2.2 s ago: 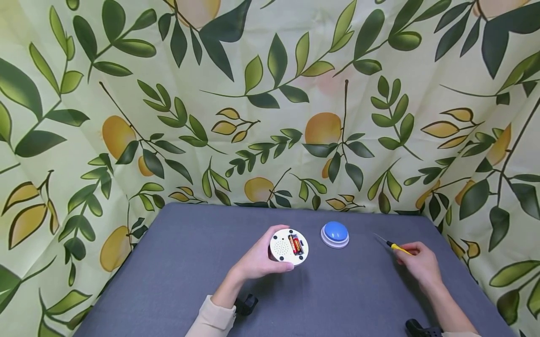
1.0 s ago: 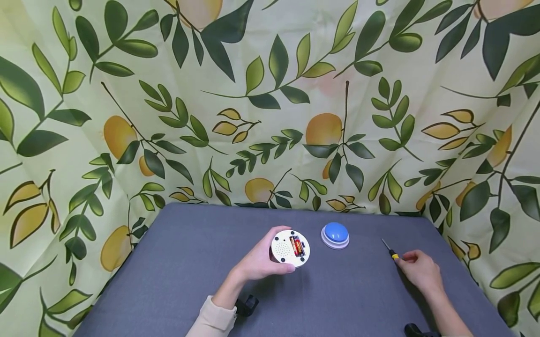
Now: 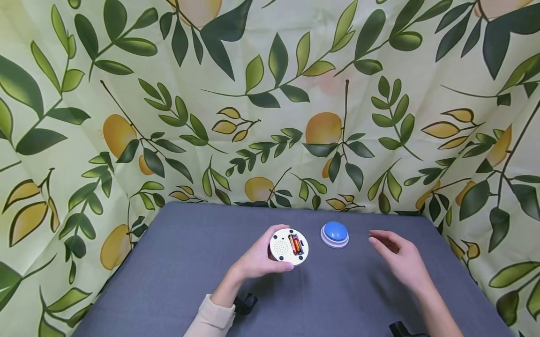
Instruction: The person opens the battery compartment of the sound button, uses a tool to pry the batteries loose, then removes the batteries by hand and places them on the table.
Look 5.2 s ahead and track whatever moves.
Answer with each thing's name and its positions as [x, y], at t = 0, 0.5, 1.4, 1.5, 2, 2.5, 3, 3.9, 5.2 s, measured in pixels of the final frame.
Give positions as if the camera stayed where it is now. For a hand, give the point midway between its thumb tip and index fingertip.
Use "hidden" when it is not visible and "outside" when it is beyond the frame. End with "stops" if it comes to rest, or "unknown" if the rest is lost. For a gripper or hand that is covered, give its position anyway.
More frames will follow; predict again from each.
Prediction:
round sound button with white base: [289, 246] [289, 247] [290, 248] [290, 248] [289, 249] [289, 248] [289, 247] [278, 240] [274, 238]
red and black battery: [297, 243] [298, 245] [299, 246] [299, 246] [299, 246] [300, 244] [302, 242] [303, 231] [298, 242]
red and black battery: [294, 244] [294, 246] [295, 247] [295, 247] [294, 247] [294, 247] [293, 246] [281, 237] [277, 235]
left hand: [294, 248] [294, 249] [295, 250] [295, 250] [295, 251] [294, 250] [294, 250] [282, 241] [278, 238]
right hand: [376, 238] [354, 244] [312, 250] [309, 250] [302, 255] [305, 254] [308, 248] [314, 234] [299, 244]

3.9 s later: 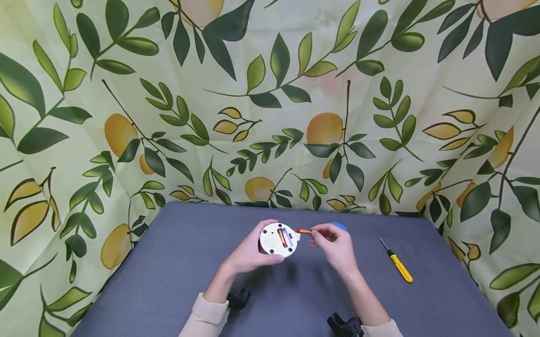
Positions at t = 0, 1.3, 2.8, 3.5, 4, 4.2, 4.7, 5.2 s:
red and black battery: [304, 231] [298, 242] hidden hidden hidden hidden hidden [294, 244]
right hand: [315, 234] [300, 245] [299, 228] [284, 237] [286, 238] [288, 237] [294, 237] [299, 239]

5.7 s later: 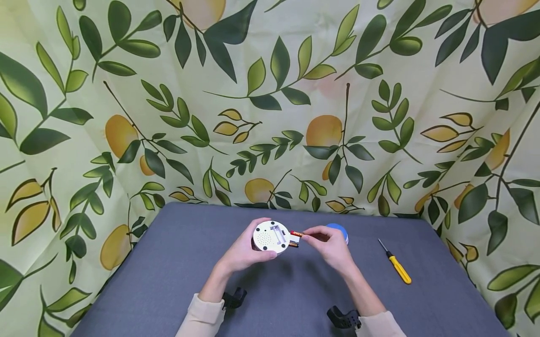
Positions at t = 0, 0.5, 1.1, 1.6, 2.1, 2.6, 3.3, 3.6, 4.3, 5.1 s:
round sound button with white base: [272, 238] [271, 238] [272, 238] [272, 239] [273, 236] [271, 228] [268, 228] [264, 230] [259, 239] [259, 241]
red and black battery: [298, 234] [296, 243] [294, 249] stops
left hand: [276, 239] [275, 239] [276, 239] [276, 240] [277, 235] [271, 227] [261, 232] [256, 234] [253, 244] [251, 237]
right hand: [305, 238] [301, 246] [299, 251] [299, 253] [298, 237] [287, 238] [279, 231] [274, 232] [269, 242] [282, 240]

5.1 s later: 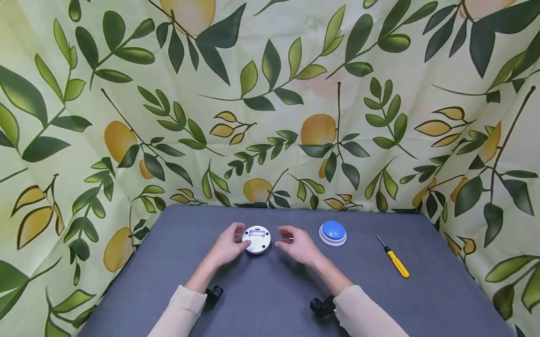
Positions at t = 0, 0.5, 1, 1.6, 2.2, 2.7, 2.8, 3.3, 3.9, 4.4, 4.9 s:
blue sound button with white base: [332, 233] [332, 233] [332, 233] [332, 233] [331, 232] [332, 233] [331, 233] [330, 231] [326, 231] [320, 232] [312, 234]
left hand: [250, 236] [269, 230] [297, 227] [318, 222] [325, 229] [329, 233] [330, 233] [328, 231] [324, 231] [316, 232] [308, 235]
right hand: [279, 238] [300, 239] [326, 234] [345, 226] [345, 232] [342, 234] [343, 234] [342, 233] [337, 232] [329, 233] [320, 235]

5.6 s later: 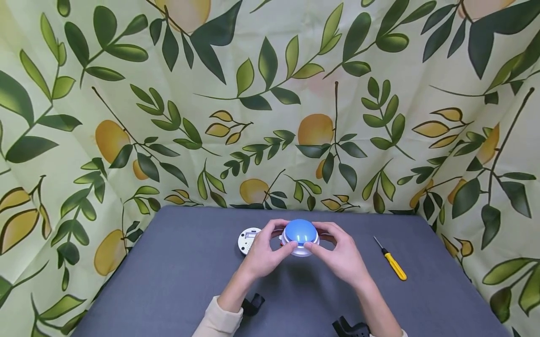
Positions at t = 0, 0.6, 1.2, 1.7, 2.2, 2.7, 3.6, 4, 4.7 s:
blue sound button with white base: [300, 237] [296, 236] [295, 236] [296, 233] [296, 234] [295, 231] [304, 239] [304, 245] [300, 251]
white battery cover: hidden hidden hidden hidden hidden hidden [314, 238] [314, 246] [310, 253]
left hand: [296, 236] [290, 231] [288, 231] [292, 233] [290, 232] [288, 228] [294, 236] [302, 245] [306, 255]

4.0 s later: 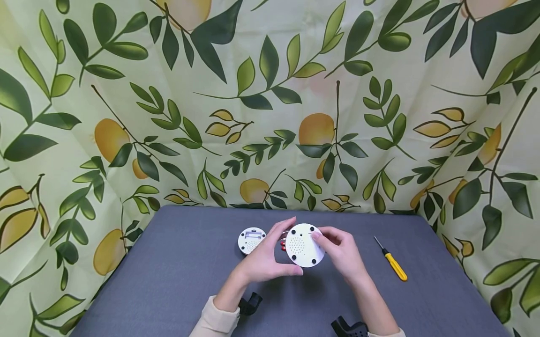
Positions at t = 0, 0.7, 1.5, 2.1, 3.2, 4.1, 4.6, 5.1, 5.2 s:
blue sound button with white base: [305, 245] [301, 251] [295, 239] [297, 240] [298, 241] [295, 243] [294, 245] [292, 245] [290, 244]
white battery cover: [315, 246] [311, 253] [304, 239] [305, 238] [306, 238] [310, 231] [320, 225] stops
right hand: [316, 236] [309, 242] [310, 238] [309, 238] [309, 238] [318, 232] [329, 226] stops

